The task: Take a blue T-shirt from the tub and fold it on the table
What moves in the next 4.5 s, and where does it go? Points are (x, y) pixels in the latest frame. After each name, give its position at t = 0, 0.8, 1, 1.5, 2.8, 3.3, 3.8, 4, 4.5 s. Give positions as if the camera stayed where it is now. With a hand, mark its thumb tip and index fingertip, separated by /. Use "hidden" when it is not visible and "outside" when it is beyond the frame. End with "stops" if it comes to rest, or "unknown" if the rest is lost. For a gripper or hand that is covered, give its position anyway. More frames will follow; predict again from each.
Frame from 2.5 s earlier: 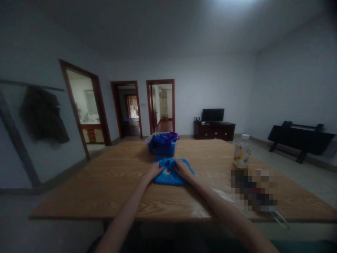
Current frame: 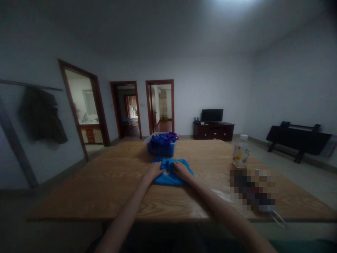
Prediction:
left hand: (164, 169)/(162, 166) (160, 166)/(159, 167) (160, 166)/(159, 166) (160, 166)/(159, 166) (161, 166)/(159, 166) (168, 170)/(166, 169) (169, 172)/(167, 170) (167, 171)/(164, 169) (169, 174)/(168, 170)

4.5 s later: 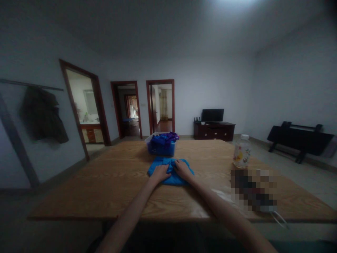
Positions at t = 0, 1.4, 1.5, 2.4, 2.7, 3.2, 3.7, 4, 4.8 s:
left hand: (170, 174)/(169, 170) (161, 166)/(160, 165) (161, 166)/(160, 166) (161, 166)/(160, 165) (161, 166)/(160, 165) (161, 166)/(160, 165) (161, 166)/(160, 165) (162, 166)/(160, 165) (170, 175)/(169, 173)
right hand: (175, 167)/(174, 166) (171, 167)/(172, 168) (169, 169)/(171, 170) (169, 171)/(170, 171) (167, 175)/(168, 174) (168, 174)/(169, 172) (167, 176)/(168, 174) (169, 171)/(170, 170) (174, 167)/(174, 167)

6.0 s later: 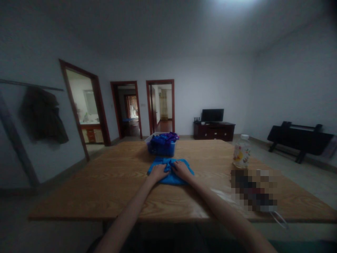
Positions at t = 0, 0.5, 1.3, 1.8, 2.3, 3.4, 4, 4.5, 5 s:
left hand: (169, 172)/(166, 169) (169, 171)/(165, 168) (169, 171)/(165, 169) (169, 173)/(168, 171) (169, 173)/(167, 171) (161, 166)/(159, 167) stops
right hand: (173, 167)/(173, 167) (172, 167)/(173, 167) (172, 167)/(173, 167) (173, 168)/(173, 168) (173, 167)/(173, 168) (169, 169)/(171, 170) (169, 171)/(170, 170) (167, 175)/(169, 174) (168, 174)/(170, 173)

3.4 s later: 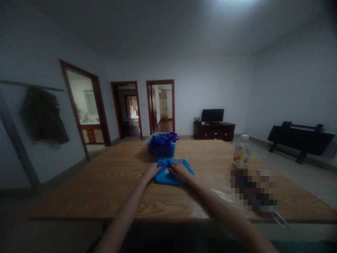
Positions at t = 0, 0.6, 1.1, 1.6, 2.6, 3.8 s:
left hand: (161, 166)/(160, 167) (161, 166)/(159, 167) (161, 166)/(160, 167) (161, 166)/(160, 167) (169, 171)/(167, 170) (170, 174)/(168, 172)

